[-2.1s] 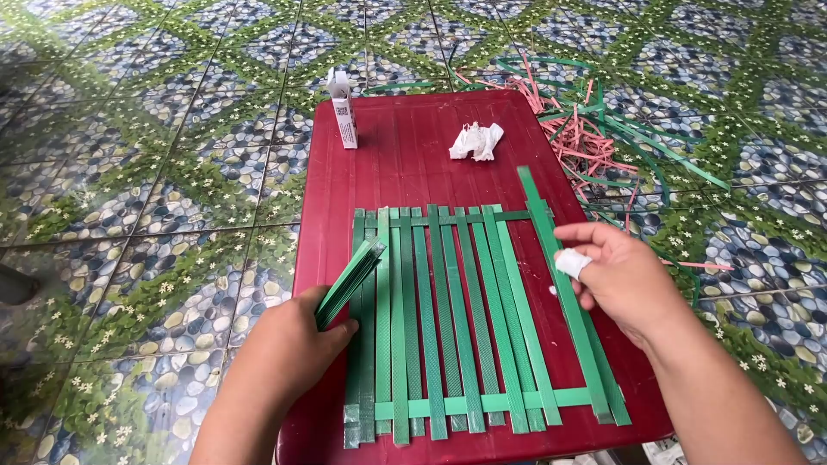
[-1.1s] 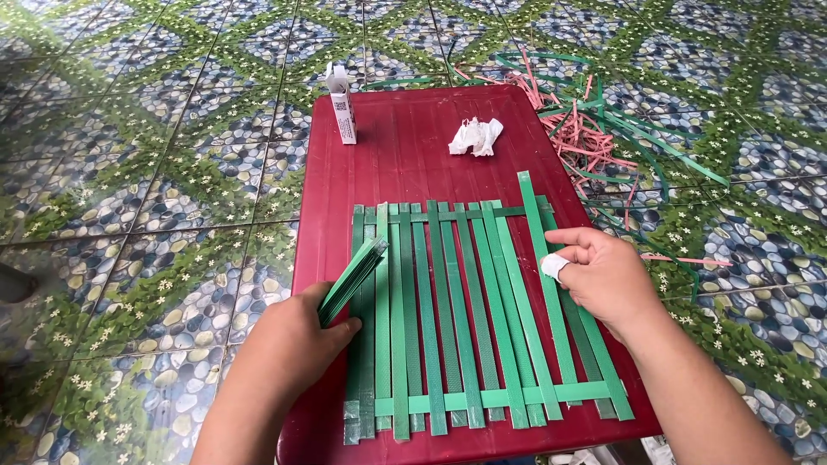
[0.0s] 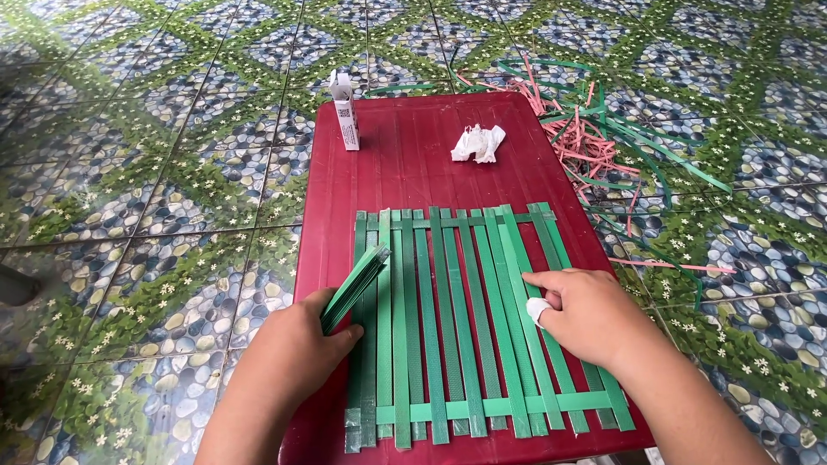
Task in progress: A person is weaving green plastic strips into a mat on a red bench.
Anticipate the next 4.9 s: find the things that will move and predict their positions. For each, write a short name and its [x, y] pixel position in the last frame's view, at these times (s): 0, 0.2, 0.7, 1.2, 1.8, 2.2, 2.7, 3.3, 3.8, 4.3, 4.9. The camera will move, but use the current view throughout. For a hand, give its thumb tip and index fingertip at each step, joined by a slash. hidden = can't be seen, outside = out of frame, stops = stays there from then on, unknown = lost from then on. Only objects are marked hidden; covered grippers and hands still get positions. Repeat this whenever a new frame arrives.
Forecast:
bundle of green plastic strips: [350, 293] [349, 292] [376, 291] [415, 329] [380, 308] [404, 334] [352, 279] [349, 280] [354, 285] [353, 286] [338, 279]
dark green plastic strip: hidden hidden hidden [434, 331] [461, 277] [540, 320] [566, 319] [591, 317] [563, 314] [556, 312] [580, 295]
left hand: [353, 332]/[347, 308] [353, 332]/[347, 307] [365, 331]/[351, 326] [408, 360]/[412, 374] [381, 339]/[367, 363] [407, 367]/[385, 387] [355, 301]/[338, 331] [352, 302]/[339, 331] [355, 310]/[340, 333] [352, 311]/[347, 329] [333, 326]/[322, 315]
right hand: [550, 308]/[524, 275] [549, 310]/[526, 274] [532, 306]/[501, 269] [482, 313]/[474, 324] [700, 241]/[710, 219] [645, 324]/[620, 313] [797, 368]/[789, 322] [718, 411]/[642, 363] [633, 413]/[594, 368] [644, 435]/[591, 377] [637, 244]/[611, 209]

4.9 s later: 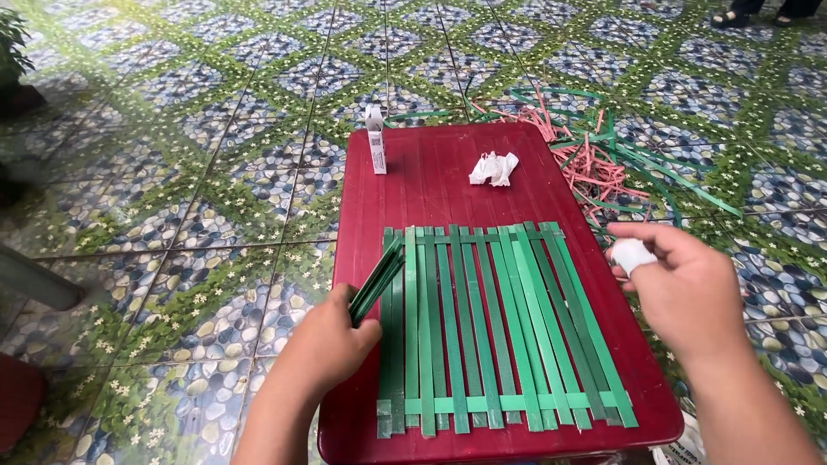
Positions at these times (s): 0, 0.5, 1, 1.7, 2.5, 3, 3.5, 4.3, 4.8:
bundle of green plastic strips: [372, 287] [442, 196] [460, 339] [443, 378] [468, 190] [463, 200] [457, 215] stops
bright green plastic strip: hidden hidden hidden hidden hidden hidden [476, 164] [568, 247] [598, 255]
left hand: [368, 327]/[358, 318] [451, 208]/[476, 190] [510, 334]/[497, 325] [450, 393]/[434, 385] [434, 201]/[418, 191] [422, 206]/[427, 192] [418, 174]/[417, 175] [452, 288]/[452, 258] [356, 272]/[348, 291]
right hand: [633, 258]/[610, 228] [622, 253]/[607, 229] [582, 278]/[548, 277] [530, 375]/[551, 365] [611, 246]/[624, 208] [612, 248]/[618, 217] [612, 251]/[615, 222] [595, 240]/[572, 239] [675, 264]/[639, 253]

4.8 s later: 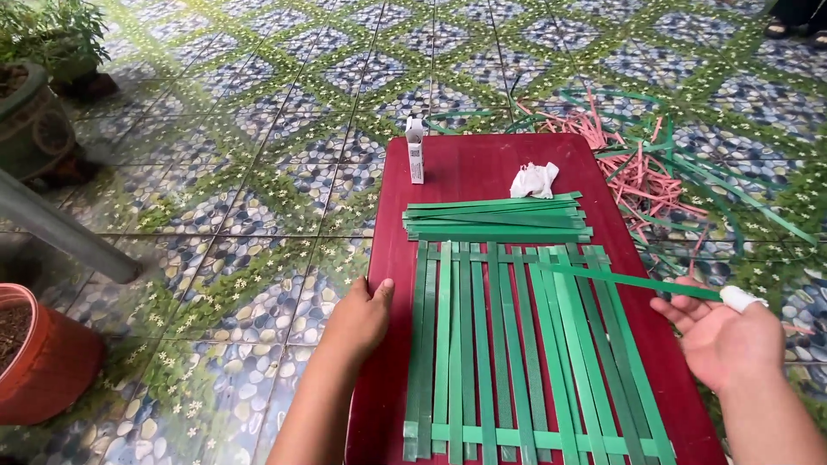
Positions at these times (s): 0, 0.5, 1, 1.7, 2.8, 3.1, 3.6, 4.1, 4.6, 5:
bright green plastic strip: [646, 283] [638, 301] [632, 309] [743, 305] [740, 304] [739, 303] [716, 302] [688, 302] [680, 299] [674, 298]
left hand: [387, 281]/[378, 297] [382, 297]/[360, 305] [375, 306]/[353, 318] [397, 284]/[393, 267] [451, 314]/[448, 289] [450, 315]/[447, 289] [449, 315]/[446, 289] [453, 316]/[448, 291] [462, 325]/[457, 297] [561, 389]/[561, 335]
right hand: [736, 303]/[694, 285] [721, 311]/[688, 300] [721, 325]/[704, 320] outside/[815, 306] [802, 321]/[800, 314] [805, 322]/[797, 307] [786, 321]/[781, 310] [761, 316]/[752, 310] [741, 302]/[732, 296] [733, 300]/[722, 295]

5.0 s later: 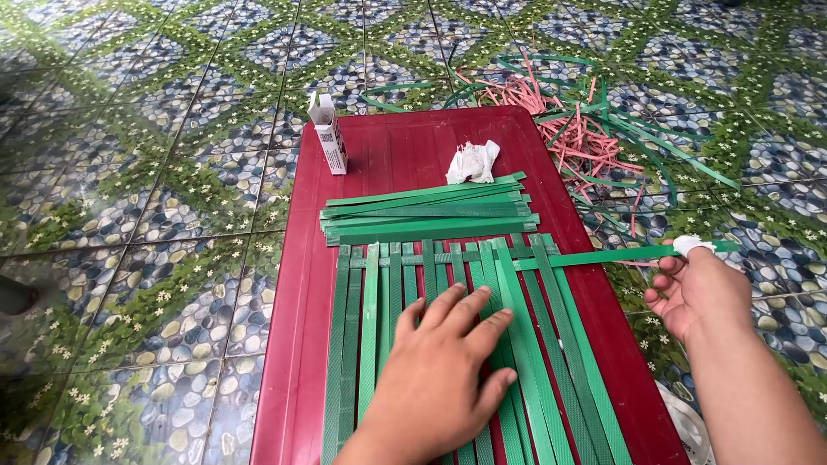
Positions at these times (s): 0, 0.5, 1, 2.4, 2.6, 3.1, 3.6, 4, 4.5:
bright green plastic strip: [622, 254] [613, 256] [609, 256] [574, 263] [575, 259] [566, 257] [553, 261] stops
left hand: [512, 374]/[509, 311] [521, 384]/[518, 322] [517, 383]/[519, 325] [517, 382]/[516, 323] [519, 380]/[518, 323] [518, 381]/[517, 324] [519, 382]/[516, 320] [511, 379]/[485, 307] [512, 372]/[485, 306]
right hand: [678, 249]/[668, 245] [676, 256]/[665, 250] [667, 247]/[655, 245] [642, 267]/[636, 254] [640, 254]/[636, 250] [639, 248]/[636, 249] [631, 260]/[629, 253] stops

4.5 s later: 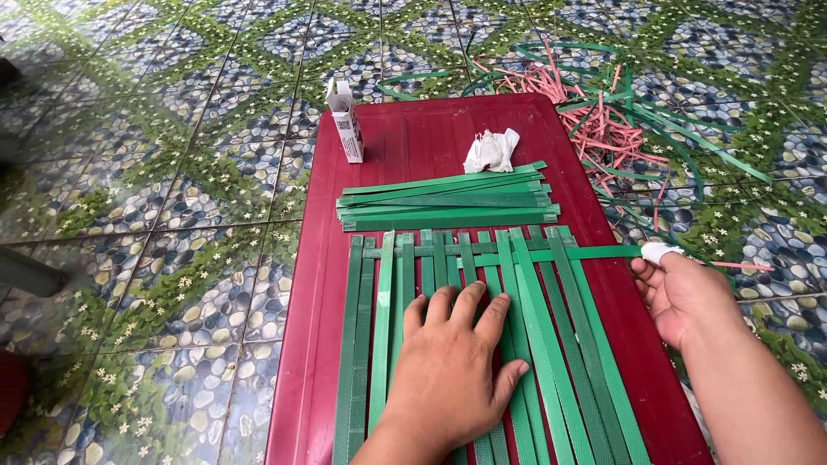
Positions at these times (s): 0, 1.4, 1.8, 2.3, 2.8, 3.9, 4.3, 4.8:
bright green plastic strip: [569, 253] [548, 253] [553, 252] [553, 252] [552, 253] [539, 254] [534, 255] [530, 255]
left hand: [529, 363]/[503, 296] [524, 364]/[499, 295] [525, 364]/[502, 294] [526, 362]/[502, 295] [525, 363]/[503, 295] [525, 361]/[503, 294] [458, 335]/[416, 281] [458, 336]/[413, 280]
right hand: [654, 255]/[653, 246] [643, 249]/[643, 247] [644, 254]/[648, 249] [646, 260]/[644, 248] [642, 260]/[639, 251] [645, 256]/[636, 251] [634, 259]/[634, 249] [623, 251]/[628, 240]

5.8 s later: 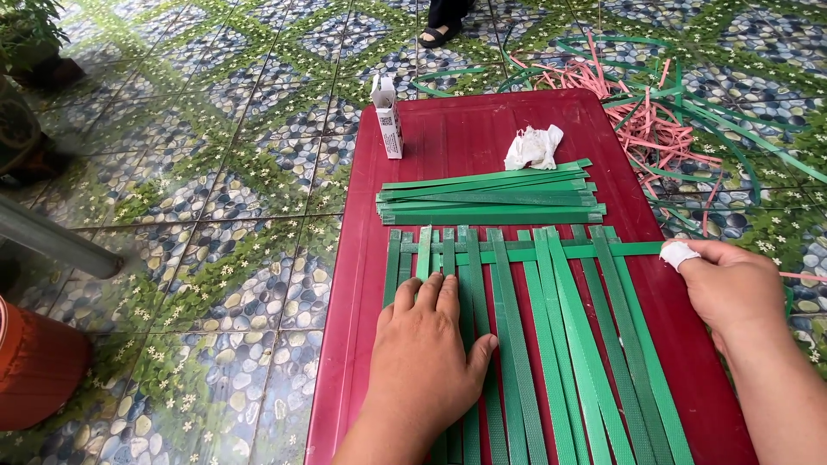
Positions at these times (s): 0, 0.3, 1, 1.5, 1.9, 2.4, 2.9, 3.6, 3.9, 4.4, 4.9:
bright green plastic strip: [565, 253] [563, 253] [561, 252] [554, 253] [548, 253] [539, 255] [532, 254] [526, 255] stops
left hand: [494, 334]/[450, 275] [494, 334]/[450, 275] [449, 344]/[451, 276] stops
right hand: [674, 256]/[681, 241] [677, 255]/[674, 240] [670, 249]/[677, 242] [665, 254]/[675, 245] [665, 257]/[670, 248] [648, 255]/[656, 250] [639, 260]/[648, 247] [644, 258]/[641, 247] [644, 258]/[642, 247] [668, 274]/[641, 243] [669, 269]/[640, 244]

